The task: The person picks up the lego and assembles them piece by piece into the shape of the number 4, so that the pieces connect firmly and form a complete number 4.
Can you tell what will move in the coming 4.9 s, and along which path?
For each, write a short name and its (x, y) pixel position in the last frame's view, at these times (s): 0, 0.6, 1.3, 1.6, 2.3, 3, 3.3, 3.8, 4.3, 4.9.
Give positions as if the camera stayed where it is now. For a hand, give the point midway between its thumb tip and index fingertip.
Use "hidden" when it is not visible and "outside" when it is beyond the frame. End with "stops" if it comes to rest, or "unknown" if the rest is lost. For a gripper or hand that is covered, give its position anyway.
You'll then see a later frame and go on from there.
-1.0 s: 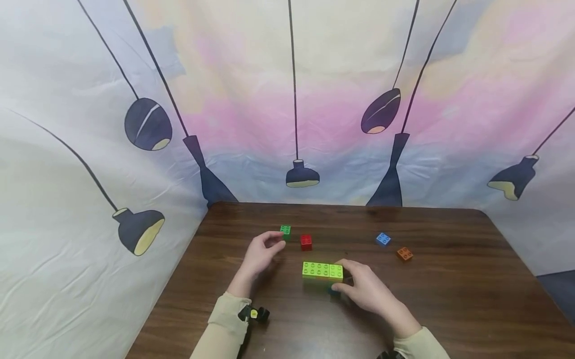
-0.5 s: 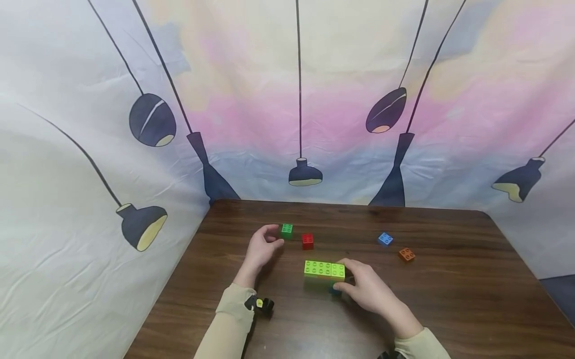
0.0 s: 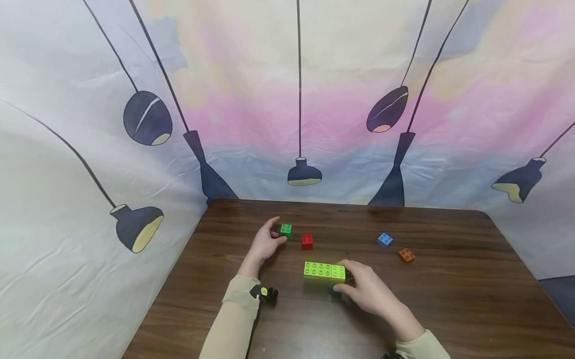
green lego brick: (286, 230) (288, 234) (305, 255) (311, 262) stops
left hand: (275, 227) (281, 232) (302, 259) (307, 266) (310, 268) (312, 268) (312, 267) (295, 256) (299, 239) (300, 241)

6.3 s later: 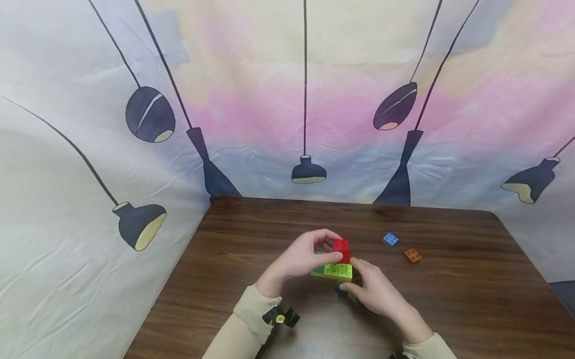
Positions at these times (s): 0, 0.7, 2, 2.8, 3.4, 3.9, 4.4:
red lego brick: (341, 249) (348, 267) stops
left hand: (336, 251) (341, 271) stops

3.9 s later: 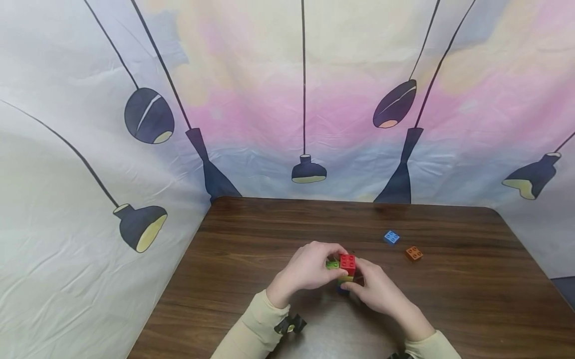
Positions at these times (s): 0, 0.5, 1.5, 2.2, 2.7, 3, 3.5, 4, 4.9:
left hand: (341, 267) (341, 267) (341, 267) (342, 267) (328, 253) (320, 264) (317, 271) stops
right hand: (334, 276) (334, 276) (334, 277) (333, 276) (334, 277) (333, 277) (334, 280) (352, 267) (398, 257)

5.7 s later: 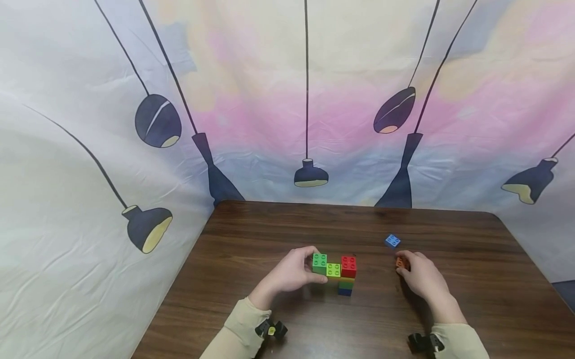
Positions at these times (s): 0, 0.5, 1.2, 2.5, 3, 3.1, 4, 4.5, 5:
orange lego brick: (401, 263) (399, 263) (382, 244) (325, 255) (325, 259) (325, 261) stops
right hand: (392, 263) (390, 264) (373, 244) (314, 258) (313, 261) (314, 262) stops

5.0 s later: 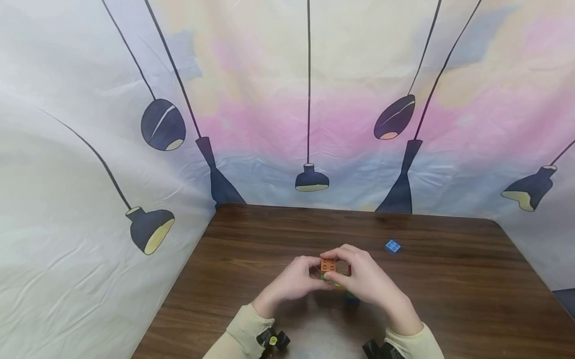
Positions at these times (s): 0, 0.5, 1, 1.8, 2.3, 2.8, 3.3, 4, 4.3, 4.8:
green lego brick: (324, 276) (324, 276) (324, 276) (324, 276) (324, 276) (324, 276) (324, 276) (324, 276) (324, 276) (322, 262)
orange lego brick: (328, 265) (325, 262) (325, 262) (325, 262) (325, 262) (325, 262) (325, 262) (325, 262) (325, 262) (322, 251)
light blue lego brick: (393, 246) (392, 246) (391, 245) (387, 250) (355, 256) (353, 263) (354, 266) (353, 267) (353, 267) (349, 255)
left hand: (327, 282) (323, 280) (323, 277) (323, 279) (323, 279) (323, 279) (324, 280) (324, 278) (324, 277) (317, 263)
right hand: (315, 269) (351, 237) (388, 239) (377, 248) (344, 258) (339, 267) (339, 271) (340, 270) (339, 269) (336, 259)

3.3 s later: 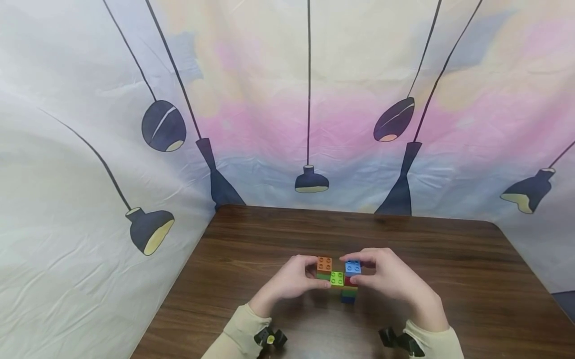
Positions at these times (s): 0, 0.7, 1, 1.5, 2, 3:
green lego brick: (323, 275) (323, 275) (323, 275) (321, 263) (320, 259) (316, 266)
red lego brick: (349, 281) (349, 281) (349, 281) (348, 270) (344, 261) (338, 265)
orange lego brick: (324, 264) (324, 264) (324, 264) (321, 252) (320, 247) (316, 256)
light blue lego brick: (353, 267) (353, 268) (352, 268) (348, 256) (343, 251) (337, 256)
left hand: (323, 281) (324, 280) (324, 279) (316, 265) (313, 264) (311, 280)
right hand: (339, 272) (339, 272) (338, 271) (335, 260) (337, 255) (331, 261)

